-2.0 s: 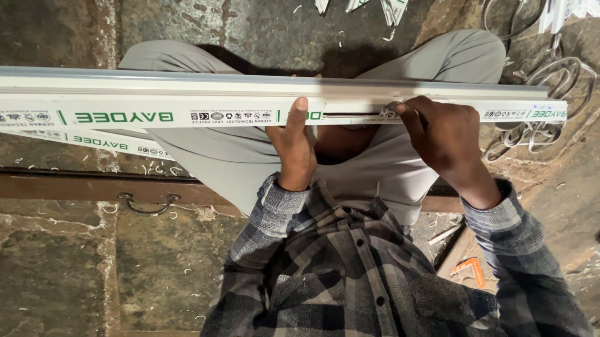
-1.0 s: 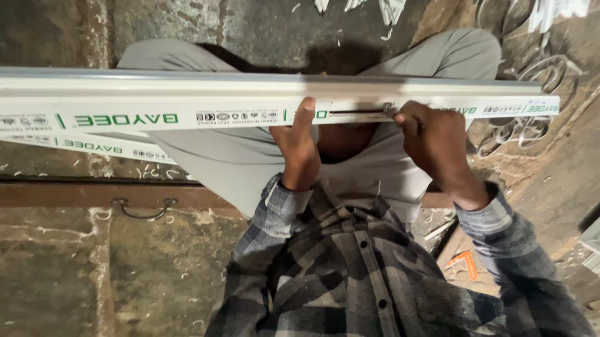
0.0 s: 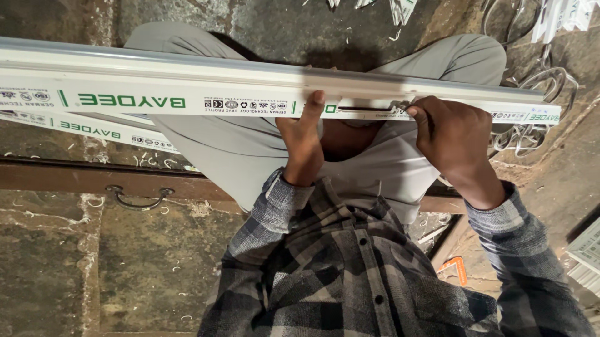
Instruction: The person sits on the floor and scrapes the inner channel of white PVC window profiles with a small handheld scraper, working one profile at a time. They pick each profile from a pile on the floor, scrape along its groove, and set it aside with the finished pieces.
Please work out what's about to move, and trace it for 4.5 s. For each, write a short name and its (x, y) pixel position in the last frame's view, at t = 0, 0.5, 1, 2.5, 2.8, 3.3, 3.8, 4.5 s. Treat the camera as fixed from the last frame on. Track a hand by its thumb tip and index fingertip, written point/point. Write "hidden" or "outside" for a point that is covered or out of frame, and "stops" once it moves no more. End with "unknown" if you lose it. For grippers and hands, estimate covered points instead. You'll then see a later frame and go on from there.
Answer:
small scraper with pale handle: (405, 108) (407, 110) (414, 128) (388, 121) (384, 124) (400, 117) (392, 114) (374, 122)
left hand: (320, 93)/(313, 76) (321, 95)/(311, 73) (321, 96)/(311, 70) (301, 133)/(291, 88) (306, 133)/(297, 87) (309, 129)/(300, 79) (308, 126)/(299, 75) (320, 128)/(316, 79)
right hand: (413, 105)/(417, 109) (406, 112)/(415, 117) (413, 114)/(404, 128) (388, 125)/(391, 127) (383, 126)/(376, 137) (409, 121)/(409, 121) (413, 115)/(397, 111) (393, 135)/(381, 121)

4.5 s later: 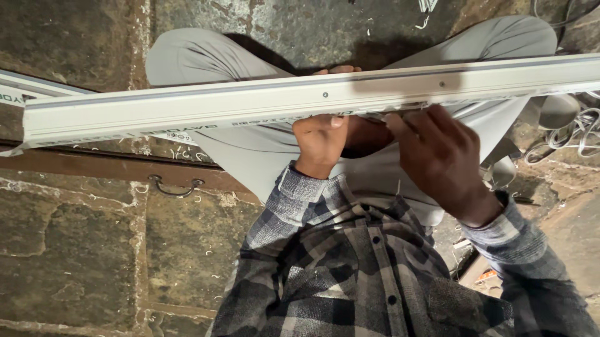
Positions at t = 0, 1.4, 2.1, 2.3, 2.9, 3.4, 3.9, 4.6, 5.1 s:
small scraper with pale handle: (386, 118) (418, 114) (423, 113) (426, 113) (423, 113) (425, 112) (425, 113) (435, 111) (413, 121)
left hand: (334, 124)/(329, 75) (330, 129)/(326, 86) (332, 127)/(326, 82) (331, 128)/(326, 82) (333, 128)/(323, 77) (333, 127)/(325, 78) (335, 127)/(326, 79) (336, 126)/(331, 81) (334, 124)/(331, 82)
right hand: (408, 131)/(392, 116) (433, 123)/(423, 117) (433, 126)/(423, 117) (433, 124)/(426, 114) (432, 124)/(425, 116) (436, 124)/(427, 113) (436, 129)/(428, 114) (441, 125)/(438, 117) (427, 135)/(423, 119)

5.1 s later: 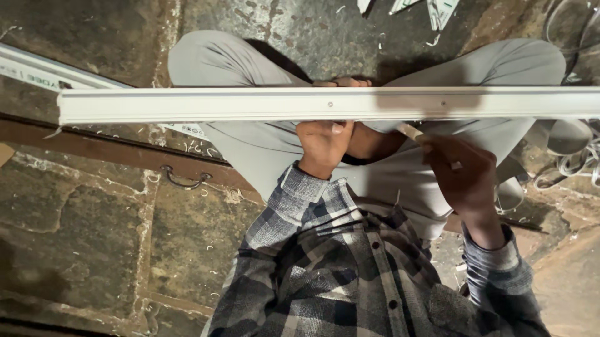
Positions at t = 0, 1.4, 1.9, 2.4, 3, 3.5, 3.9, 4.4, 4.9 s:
long white PVC profile with slot: (342, 103) (301, 49) (352, 63) (84, 87) (60, 58) (76, 57) stops
small scraper with pale handle: (414, 134) hidden (483, 35) hidden hidden (313, 95) (357, 68) hidden hidden
bunch of short mitred PVC profiles: (433, 9) (433, 9) (433, 9) (433, 9) (433, 9) (433, 9) (433, 9) outside outside
left hand: (336, 130)/(336, 90) (318, 54)/(321, 40) (332, 67)/(332, 57) (65, 87)/(44, 76) (2, 28)/(14, 34) (286, 80)/(288, 62) (348, 45)/(357, 27) outside outside

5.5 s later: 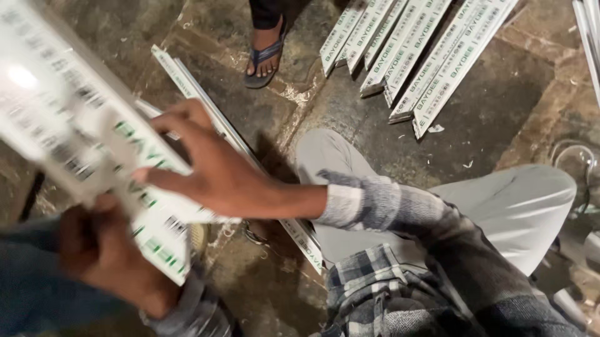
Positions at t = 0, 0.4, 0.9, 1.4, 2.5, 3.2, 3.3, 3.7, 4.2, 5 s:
long white PVC profile with slot: (232, 139) (232, 139) (232, 139) (221, 140) (396, 205) (423, 194) (423, 194) (423, 194) (424, 195) (430, 195)
small scraper with pale handle: hidden hidden hidden hidden hidden hidden (447, 265) (464, 255) (494, 231) (482, 231)
bunch of short mitred PVC profiles: (84, 131) (67, 137) outside hidden hidden hidden hidden hidden hidden hidden
left hand: (106, 208)/(115, 207) (79, 186)/(93, 192) (24, 190)/(38, 182) (264, 181)/(264, 197) (366, 203)/(366, 208) (466, 237)/(481, 238) (465, 231)/(475, 229) (460, 237)/(453, 220) (473, 222)/(456, 214) (463, 213)/(454, 215)
right hand: (144, 179)/(151, 137) (115, 170)/(111, 116) (178, 145)/(170, 126) (278, 232)/(274, 196) (582, 252)/(575, 233) (428, 278)/(425, 272) (441, 274)/(433, 272) (469, 259)/(465, 262) (488, 232)/(493, 223) (484, 237)/(490, 229)

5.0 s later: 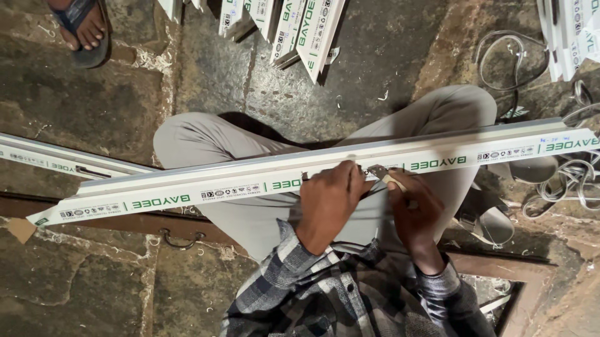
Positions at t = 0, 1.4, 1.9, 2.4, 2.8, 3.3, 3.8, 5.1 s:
long white PVC profile with slot: (309, 170) (312, 173) (306, 174) (317, 183) (314, 188) (316, 188) (318, 187) (321, 187)
small scraper with pale handle: (388, 179) (386, 200) (377, 206) (361, 216) (365, 221) (356, 216) (356, 219) (343, 223)
left hand: (360, 171)/(352, 173) (317, 181)/(321, 160) (319, 181)/(321, 162) (325, 188)/(328, 172) (316, 201)/(313, 170) (316, 200)/(312, 168) stops
right hand: (391, 185)/(395, 175) (388, 195)/(387, 186) (378, 200)/(382, 191) (360, 207)/(362, 202) (363, 210)/(364, 204) (355, 203)/(352, 200) (354, 206)/(349, 203) (343, 207)/(336, 207)

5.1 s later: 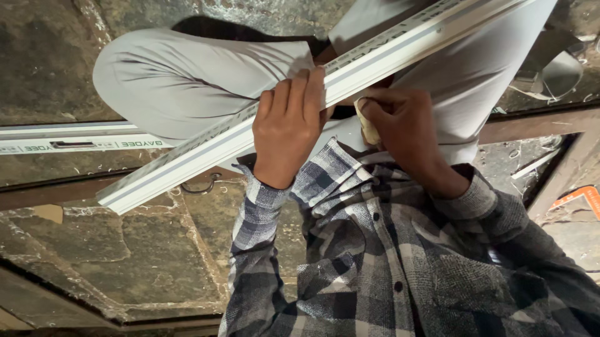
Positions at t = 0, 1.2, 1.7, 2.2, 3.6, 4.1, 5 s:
long white PVC profile with slot: (330, 84) (320, 49) (330, 65) (335, 64) (337, 57) (341, 54) (339, 48)
small scraper with pale handle: (367, 122) (351, 98) (345, 116) (335, 114) (341, 109) (334, 104) (328, 98)
left hand: (328, 97)/(314, 65) (323, 80)/(295, 19) (331, 95)/(304, 36) (322, 100)/(306, 31) (319, 103)/(316, 26) (319, 101)/(320, 27) (307, 100)/(319, 26)
right hand: (363, 102)/(353, 104) (350, 92)/(341, 84) (346, 108)/(334, 112) (336, 104)/(323, 113) (347, 94)/(328, 102) (339, 91)/(319, 101) (338, 82)/(320, 89)

